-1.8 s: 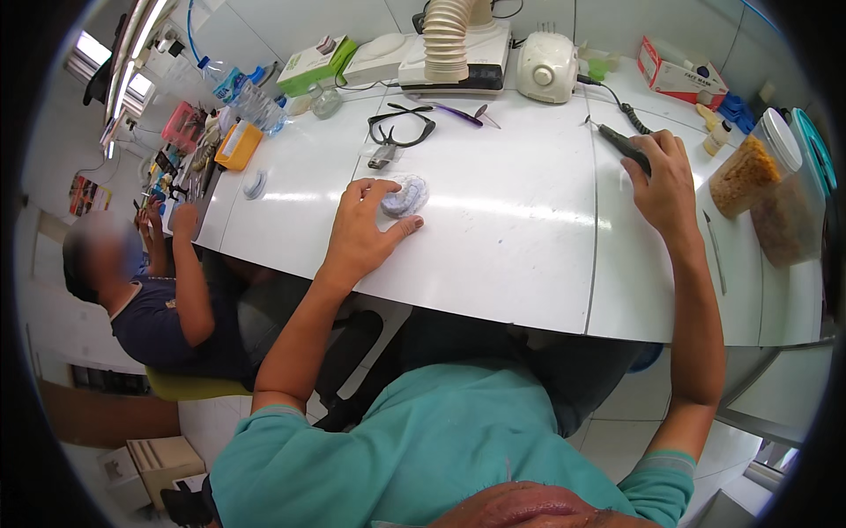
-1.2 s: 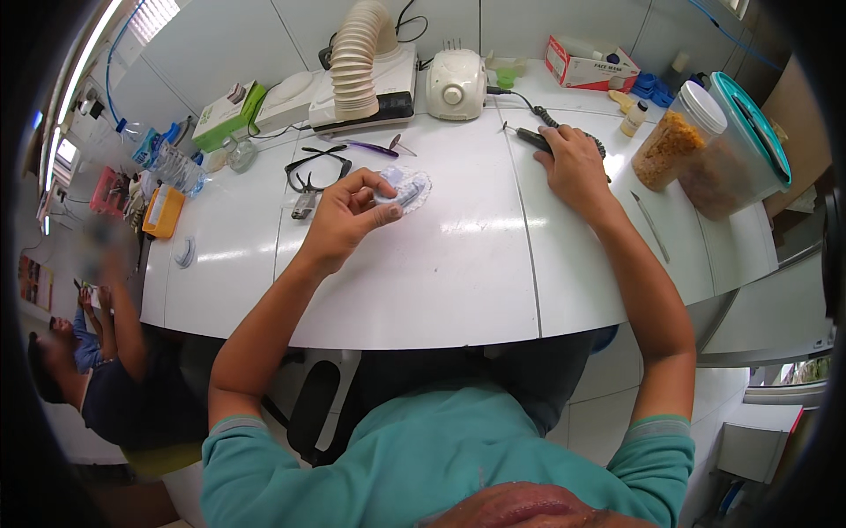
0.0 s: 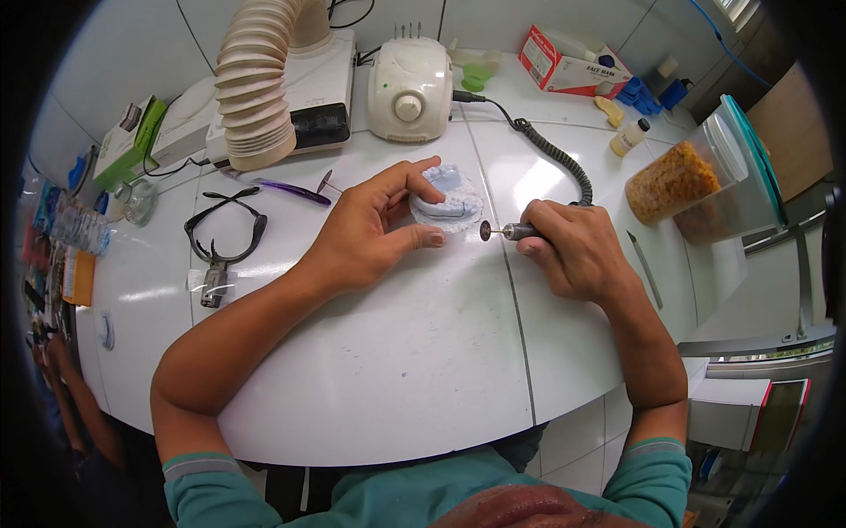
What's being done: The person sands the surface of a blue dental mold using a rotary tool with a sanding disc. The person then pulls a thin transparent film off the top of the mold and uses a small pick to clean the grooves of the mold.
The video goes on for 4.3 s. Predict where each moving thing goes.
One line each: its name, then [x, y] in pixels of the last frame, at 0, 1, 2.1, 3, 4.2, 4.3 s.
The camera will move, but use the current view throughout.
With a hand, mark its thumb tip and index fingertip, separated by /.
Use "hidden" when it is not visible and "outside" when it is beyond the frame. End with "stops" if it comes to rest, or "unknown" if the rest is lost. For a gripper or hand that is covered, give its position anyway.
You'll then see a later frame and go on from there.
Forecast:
blue dental mold with clear film: [447, 199] [453, 205] [455, 206] [457, 208] [449, 233] [449, 233]
rotary handpiece with sanding disc: [529, 232] [525, 235] [525, 235] [531, 235] [538, 216] [537, 215]
left hand: [440, 243]/[438, 197] [441, 245]/[446, 209] [444, 244]/[449, 209] [448, 247]/[452, 211] [437, 201]/[430, 229] [435, 203]/[428, 229]
right hand: [514, 243]/[538, 236] [508, 246]/[535, 239] [508, 245]/[535, 240] [511, 247]/[540, 240] [518, 223]/[540, 221] [517, 221]/[539, 220]

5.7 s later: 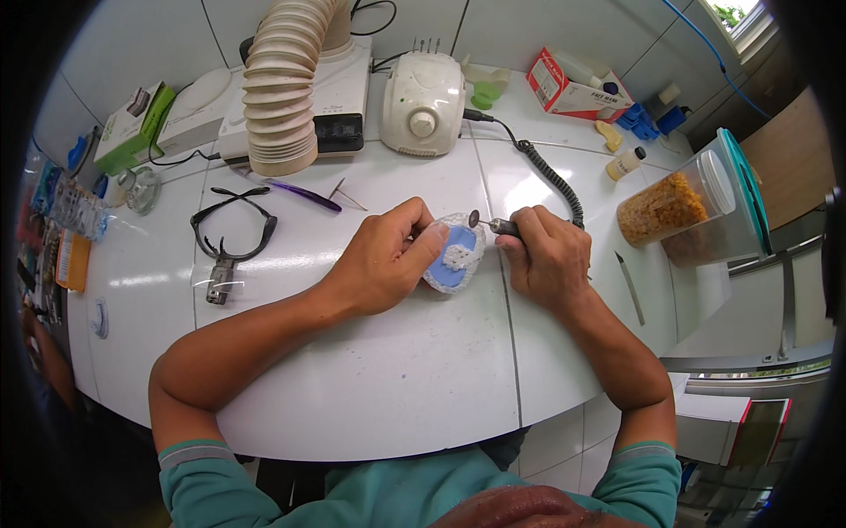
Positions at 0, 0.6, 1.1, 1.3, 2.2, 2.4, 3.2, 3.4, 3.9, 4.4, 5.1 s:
blue dental mold with clear film: [453, 253] [454, 254] [454, 256] [456, 252] [458, 235] [455, 234] [457, 237] [459, 237] [464, 231] [479, 233] [479, 253]
rotary handpiece with sanding disc: [513, 230] [514, 229] [513, 230] [547, 213] [526, 249] [523, 250] [521, 253] [522, 254] [532, 261] [559, 280] [539, 304]
left hand: [446, 231]/[426, 248] [447, 230]/[426, 247] [447, 231]/[424, 249] [445, 231]/[428, 246] [425, 244]/[455, 225] [424, 242]/[452, 224] [425, 243]/[452, 225] [425, 244]/[453, 225] [425, 255]/[446, 232] [442, 270]/[460, 241] [473, 299]/[462, 254]
right hand: [492, 235]/[521, 234] [493, 236]/[521, 234] [492, 236]/[521, 236] [523, 217]/[541, 222] [504, 258]/[532, 249] [501, 261]/[530, 251] [501, 262]/[529, 255] [502, 263]/[530, 255] [507, 277]/[537, 260] [519, 254]/[534, 236] [513, 273]/[518, 269]

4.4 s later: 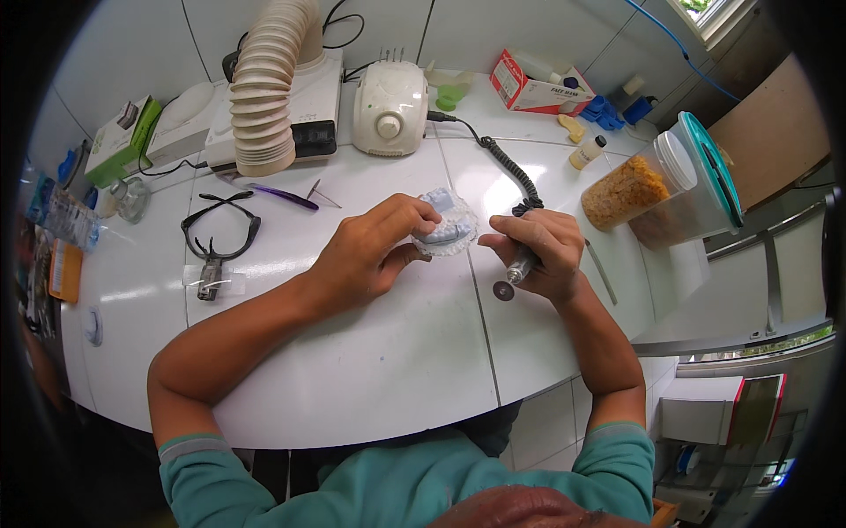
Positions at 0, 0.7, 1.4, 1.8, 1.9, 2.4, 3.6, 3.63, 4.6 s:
blue dental mold with clear film: [446, 223] [447, 240] [450, 243] [450, 246] [449, 244] [438, 225] stops
rotary handpiece with sanding disc: [524, 261] [505, 284] [506, 285] [504, 289] [504, 289] [519, 242] [498, 239] stops
left hand: [414, 259]/[427, 230] [443, 283]/[431, 242] [439, 269]/[433, 241] [441, 272]/[447, 234] [438, 270]/[441, 238] [427, 256]/[424, 225] [426, 262]/[428, 225] stops
right hand: [484, 241]/[495, 221] [479, 258]/[483, 253] [473, 257]/[478, 244] [474, 262]/[475, 249] [475, 265]/[475, 249] [475, 262]/[518, 239] [471, 256]/[506, 240] stops

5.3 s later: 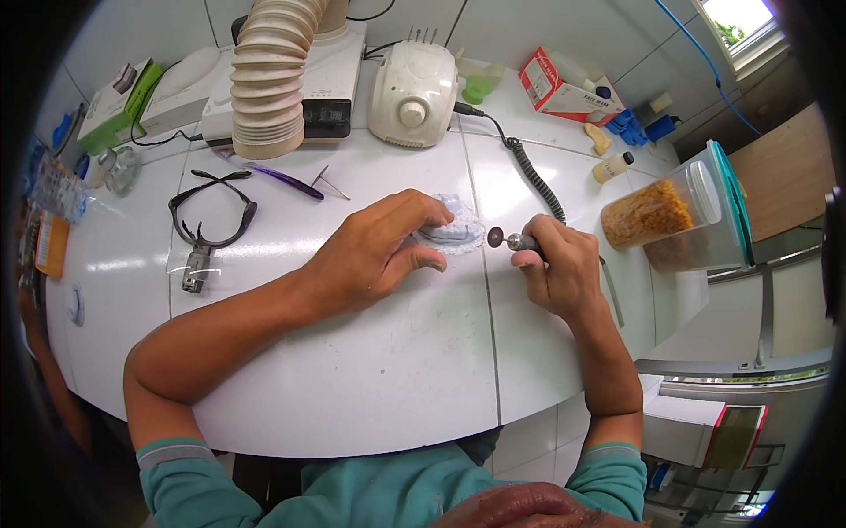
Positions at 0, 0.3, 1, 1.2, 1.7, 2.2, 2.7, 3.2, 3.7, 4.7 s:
blue dental mold with clear film: [452, 226] [448, 225] [414, 223] [414, 226] [422, 257] [431, 257] [428, 254] [426, 254] [430, 262] [422, 273]
rotary handpiece with sanding disc: [530, 243] [530, 243] [536, 228] [536, 219] [499, 268] [493, 270] [501, 268] [497, 270] [495, 271] [493, 287]
left hand: [438, 265]/[439, 225] [435, 263]/[427, 226] [433, 253]/[429, 214] [420, 234]/[413, 210] [406, 254]/[399, 242] [412, 258]/[410, 247] [412, 257]/[416, 219] [408, 251]/[418, 221] [410, 258]/[423, 230] [409, 284]/[438, 243]
right hand: [498, 257]/[533, 248] [499, 253]/[531, 247] [517, 228]/[531, 234] [511, 226]/[529, 222] [480, 283]/[497, 259] [476, 285]/[491, 269] [486, 280]/[498, 269] [488, 281]/[501, 273] [484, 285]/[496, 274] [486, 305]/[500, 289]

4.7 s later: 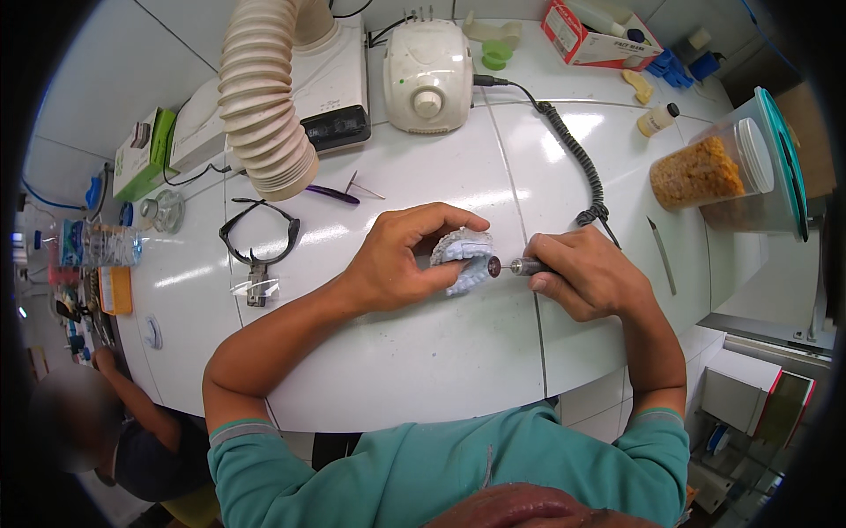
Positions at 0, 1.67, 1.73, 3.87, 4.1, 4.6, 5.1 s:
right hand: [529, 287]/[544, 267] [523, 282]/[537, 265] [523, 283]/[537, 266] [523, 277]/[540, 261] [522, 276]/[539, 261] [529, 270]/[546, 257] [541, 266]/[550, 257]

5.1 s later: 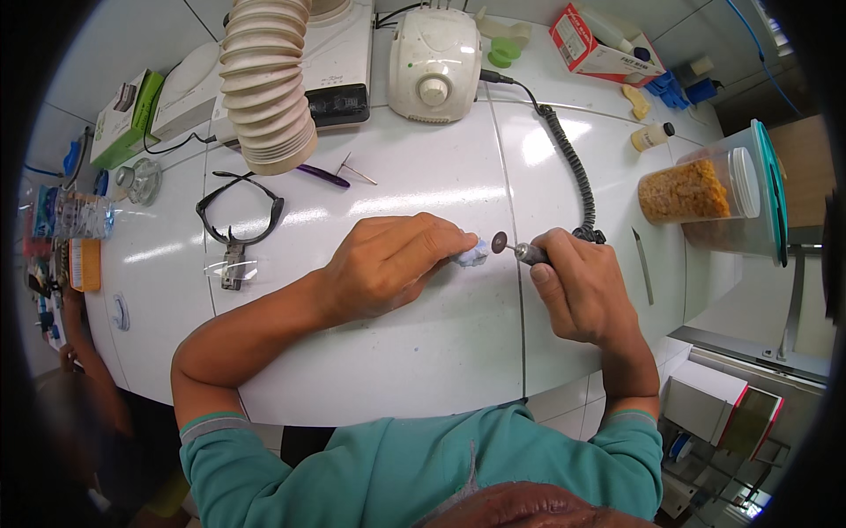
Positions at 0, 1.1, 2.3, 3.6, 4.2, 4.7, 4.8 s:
blue dental mold with clear film: [471, 253] [472, 222] [438, 220] [440, 207] [437, 217] stops
rotary handpiece with sanding disc: [537, 256] [550, 212] [541, 233] [527, 230] [516, 244] stops
left hand: [445, 256]/[467, 238] [471, 244]/[469, 212] [460, 257]/[454, 203] [428, 212]/[449, 189] [433, 218]/[454, 200] [433, 219]/[460, 198] [434, 219]/[460, 197]
right hand: [531, 267]/[541, 259] [499, 225]/[514, 205] [532, 257]/[539, 228] [519, 244]/[526, 225] [509, 260]/[514, 237] stops

